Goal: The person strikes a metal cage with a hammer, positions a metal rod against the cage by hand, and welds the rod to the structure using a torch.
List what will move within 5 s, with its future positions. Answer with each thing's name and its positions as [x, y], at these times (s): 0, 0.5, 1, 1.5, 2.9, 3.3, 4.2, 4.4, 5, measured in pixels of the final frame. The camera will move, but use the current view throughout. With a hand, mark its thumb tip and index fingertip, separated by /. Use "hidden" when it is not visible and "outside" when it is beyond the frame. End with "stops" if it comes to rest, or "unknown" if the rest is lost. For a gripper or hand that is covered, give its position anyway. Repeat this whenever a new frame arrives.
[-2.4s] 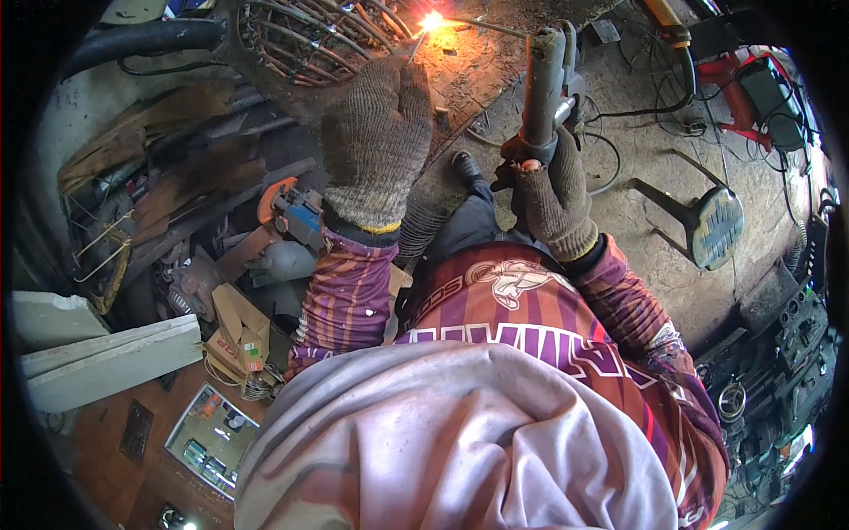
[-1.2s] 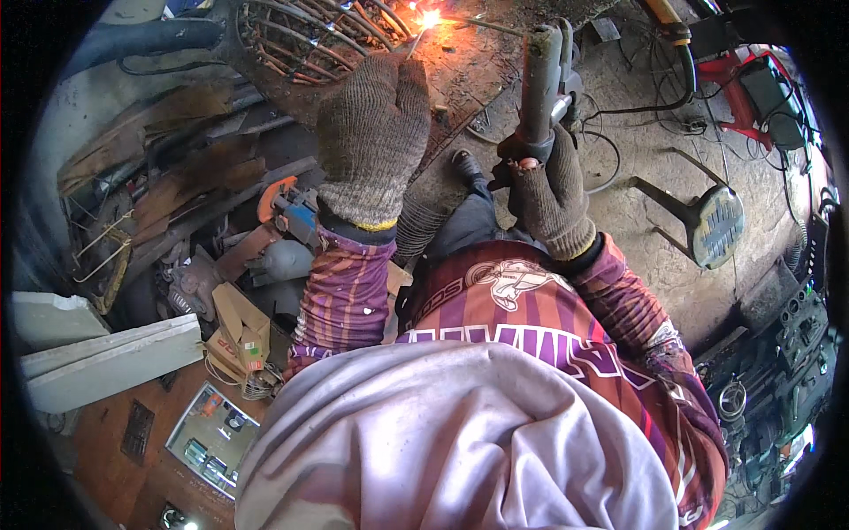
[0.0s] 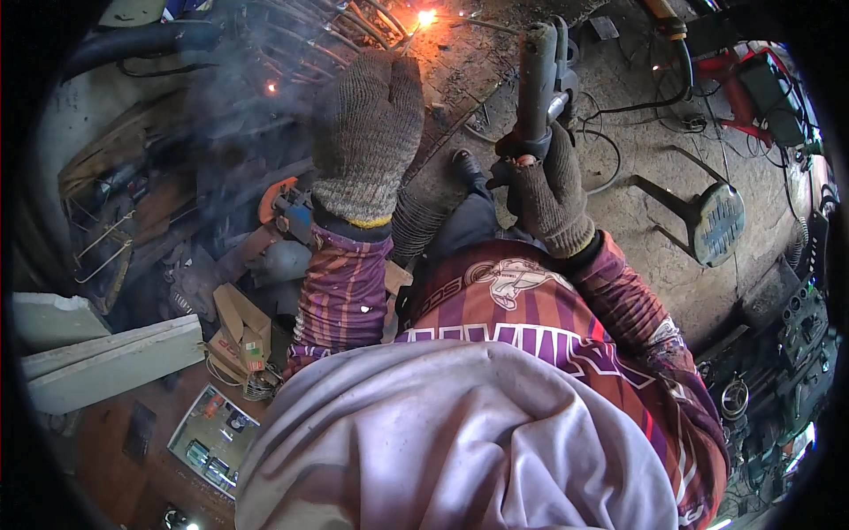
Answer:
welding electrode holder with electrode: [540, 90] [536, 86] [543, 86] [540, 85] [534, 84] [540, 92] [550, 108] [543, 113] [545, 98]
thin metal rod: [407, 42] [409, 44] [405, 42] [401, 39] [409, 16] [406, 40] [400, 83] stops
left hand: [411, 64]/[391, 62] [414, 63]/[395, 62] [411, 77]/[396, 72] [398, 63]/[387, 60] [381, 29]/[366, 13] [369, 35]/[349, 18] [394, 104]/[377, 108] [394, 106]/[380, 110] [404, 110]/[385, 108]
right hand: [521, 155]/[524, 120] [518, 152]/[519, 121] [511, 160]/[509, 121] [520, 152]/[520, 120] [520, 148]/[516, 119] [525, 153]/[515, 114] [525, 171]/[538, 129] [518, 176]/[550, 120] [517, 161]/[541, 121]

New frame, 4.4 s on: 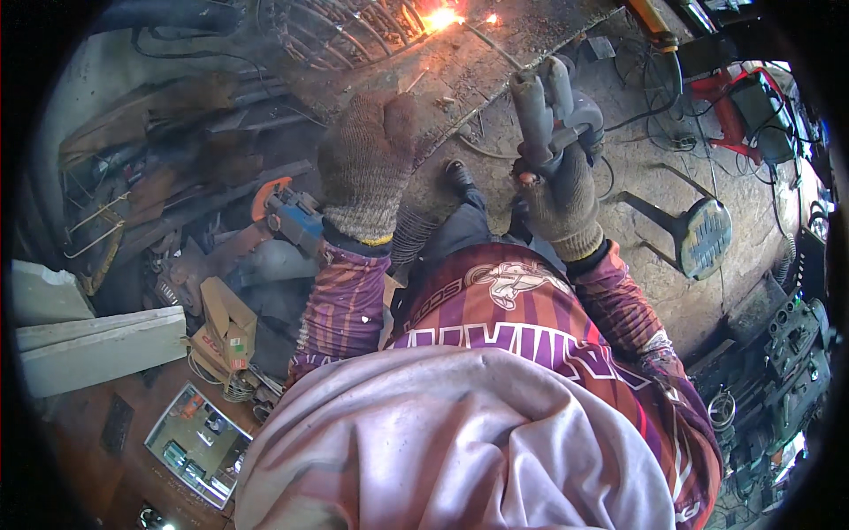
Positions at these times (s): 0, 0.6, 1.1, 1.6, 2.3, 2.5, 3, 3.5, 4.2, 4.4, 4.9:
welding electrode holder with electrode: [543, 119] [545, 106] [544, 110] [519, 111] [517, 104] [521, 104] [532, 105] [530, 105] [537, 97] [540, 94] [546, 88]
thin metal rod: [415, 83] [415, 82] [419, 70] [417, 88] [431, 80] [430, 79] [428, 77] [434, 78] stops
left hand: [406, 102]/[390, 105] [414, 106]/[396, 103] [416, 97]/[402, 89] [412, 112]/[398, 104] [422, 107]/[409, 97] [420, 104]/[405, 102] [423, 103]/[412, 99] stops
right hand: [516, 178]/[549, 126] [516, 162]/[540, 128] [523, 165]/[547, 124] [512, 154]/[528, 118] [523, 143]/[526, 116] [519, 139]/[515, 105] [518, 143]/[527, 105] [517, 154]/[538, 118] [514, 148]/[532, 105] [518, 139]/[533, 99] [518, 147]/[546, 102]

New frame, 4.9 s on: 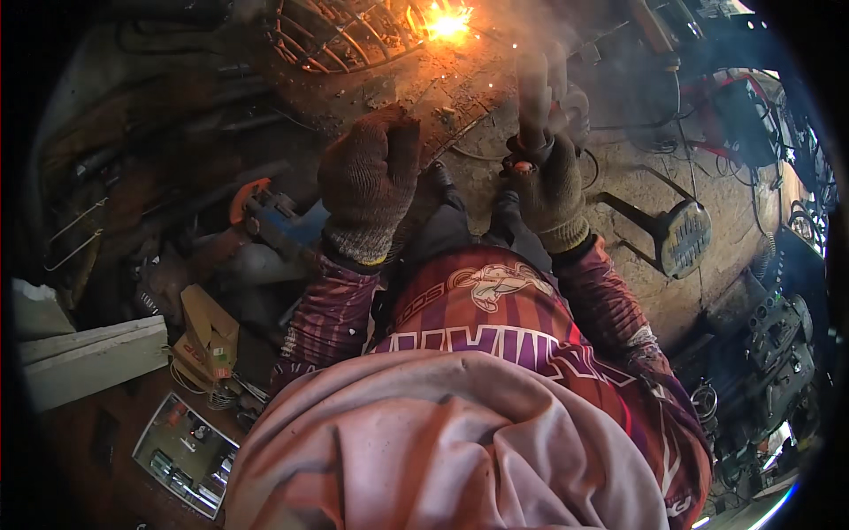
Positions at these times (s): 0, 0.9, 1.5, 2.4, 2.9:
welding electrode holder with electrode: [537, 103] [533, 100] [554, 98] [533, 97] [578, 106]
left hand: [414, 124]/[400, 115] [407, 135]/[395, 115] [413, 128]/[398, 117] [405, 138]/[394, 117] [417, 128]/[406, 116]
right hand: [506, 164]/[536, 118] [513, 157]/[531, 116] [531, 156]/[540, 120] [513, 159]/[519, 125] [549, 162]/[558, 121]

